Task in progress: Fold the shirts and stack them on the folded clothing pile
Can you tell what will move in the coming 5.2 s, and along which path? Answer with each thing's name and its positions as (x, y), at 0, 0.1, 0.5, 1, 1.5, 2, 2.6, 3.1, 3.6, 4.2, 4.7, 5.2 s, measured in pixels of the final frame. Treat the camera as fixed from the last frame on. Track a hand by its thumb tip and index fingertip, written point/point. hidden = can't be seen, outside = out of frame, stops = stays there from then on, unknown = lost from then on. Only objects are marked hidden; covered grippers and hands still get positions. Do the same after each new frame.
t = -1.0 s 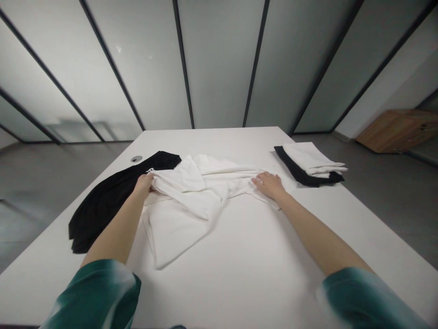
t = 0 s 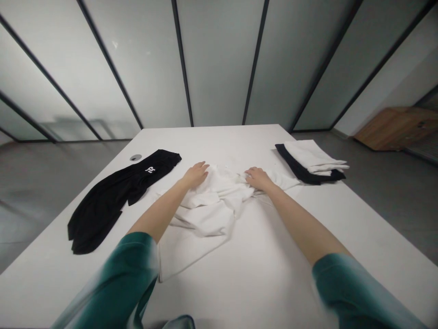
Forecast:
white T-shirt: (216, 201) (217, 201) (216, 198) (215, 187) (220, 183) (225, 180) (229, 175) (231, 174) (229, 176) (228, 180) (225, 188) (224, 191)
left hand: (206, 173)/(208, 168) (207, 171)/(208, 165) (202, 171)/(202, 172) (209, 159)/(207, 148) (211, 183)/(203, 174) (212, 183)/(206, 174) (210, 191)/(204, 184) (196, 177)/(195, 182) (180, 169)/(184, 174) (205, 185)/(204, 180) (205, 188)/(202, 178) (199, 185)/(196, 181)
right hand: (247, 178)/(245, 173) (248, 180)/(246, 174) (259, 168)/(258, 167) (243, 153)/(251, 140) (241, 182)/(244, 172) (231, 189)/(236, 179) (252, 179)/(252, 176) (244, 186)/(244, 176) (244, 185)/(247, 183) (242, 188)/(242, 181) (241, 188)/(241, 178) (243, 182)/(243, 179)

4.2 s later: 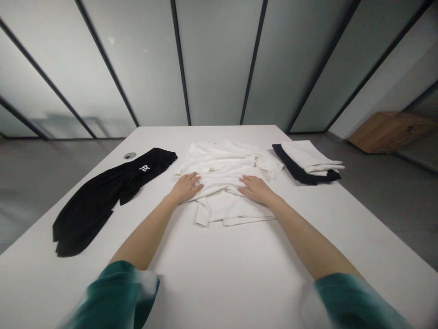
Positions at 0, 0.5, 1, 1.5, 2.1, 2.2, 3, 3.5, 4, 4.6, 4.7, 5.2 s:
white T-shirt: (224, 179) (222, 187) (220, 191) (215, 189) (217, 189) (215, 189) (215, 190) (215, 192) (216, 193) (222, 190) stops
left hand: (201, 184)/(200, 179) (201, 188)/(198, 177) (195, 184)/(192, 180) (153, 163)/(146, 157) (194, 186)/(186, 173) (191, 186)/(183, 173) (198, 185)/(194, 175) (199, 180)/(198, 172) (199, 182)/(198, 173) (203, 184)/(199, 176) stops
right hand: (238, 188)/(238, 180) (237, 187)/(238, 177) (239, 182)/(240, 178) (243, 183)/(243, 178) (274, 174)/(276, 171) (272, 176)/(278, 173) (285, 166)/(285, 158) (269, 140)/(268, 132) (254, 168)/(261, 165) (267, 158)/(269, 155) (266, 161)/(267, 157) (248, 209)/(251, 209)

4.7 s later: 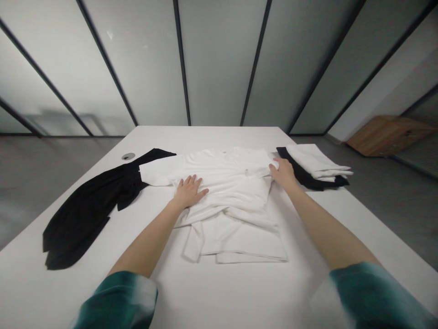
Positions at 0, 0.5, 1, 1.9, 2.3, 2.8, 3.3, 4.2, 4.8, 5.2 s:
right hand: (271, 165)/(272, 160) (253, 216)/(257, 215) (247, 200)/(249, 188) (272, 179)/(271, 172) (276, 184)/(272, 182) (244, 177)/(250, 169) (243, 184)/(245, 176) stops

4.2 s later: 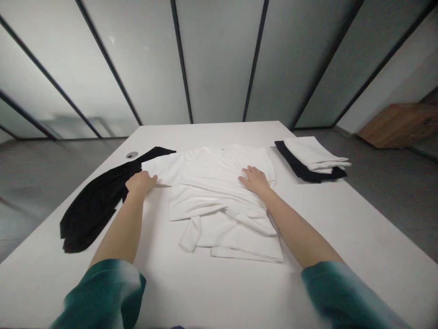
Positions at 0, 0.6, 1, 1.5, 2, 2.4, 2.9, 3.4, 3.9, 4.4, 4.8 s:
white T-shirt: (219, 192) (219, 191) (220, 192) (223, 191) (222, 192) (223, 193) (222, 194) (226, 193) stops
left hand: (156, 177)/(148, 177) (152, 175)/(141, 172) (161, 149)/(158, 150) (198, 163)/(196, 163) (192, 175)/(187, 174) (203, 163)/(195, 154) (198, 160)/(189, 154) (208, 178)/(200, 169) stops

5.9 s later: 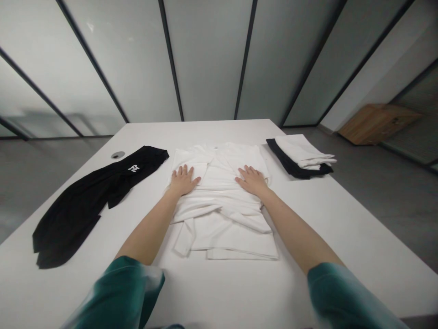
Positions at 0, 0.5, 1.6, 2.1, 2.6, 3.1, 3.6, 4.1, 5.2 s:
white T-shirt: (220, 192) (220, 193) (215, 183) (215, 178) (214, 167) (215, 163) (215, 165) (211, 178) (211, 169)
right hand: (236, 179)/(238, 170) (237, 179)/(239, 170) (226, 163)/(230, 154) (239, 173)/(240, 168) (229, 166)/(232, 158) (238, 170)/(246, 168) (250, 178)/(251, 174) (253, 195)/(254, 195) unknown

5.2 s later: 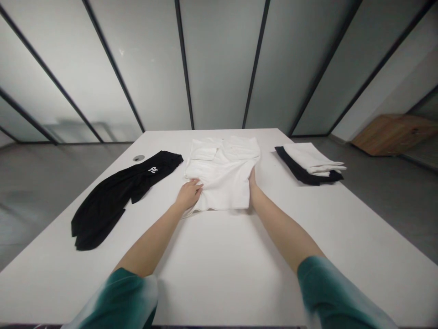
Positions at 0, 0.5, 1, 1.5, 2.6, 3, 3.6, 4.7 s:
white T-shirt: (222, 173) (231, 175) (233, 179) (229, 177) (224, 166) (227, 171) (228, 181) (227, 179)
left hand: (200, 189)/(203, 186) (193, 184)/(193, 188) (194, 185)/(191, 183) (203, 187)/(195, 178) (200, 167)/(195, 160) (198, 178)/(192, 169) (191, 189)/(186, 180) (163, 214)/(162, 203)

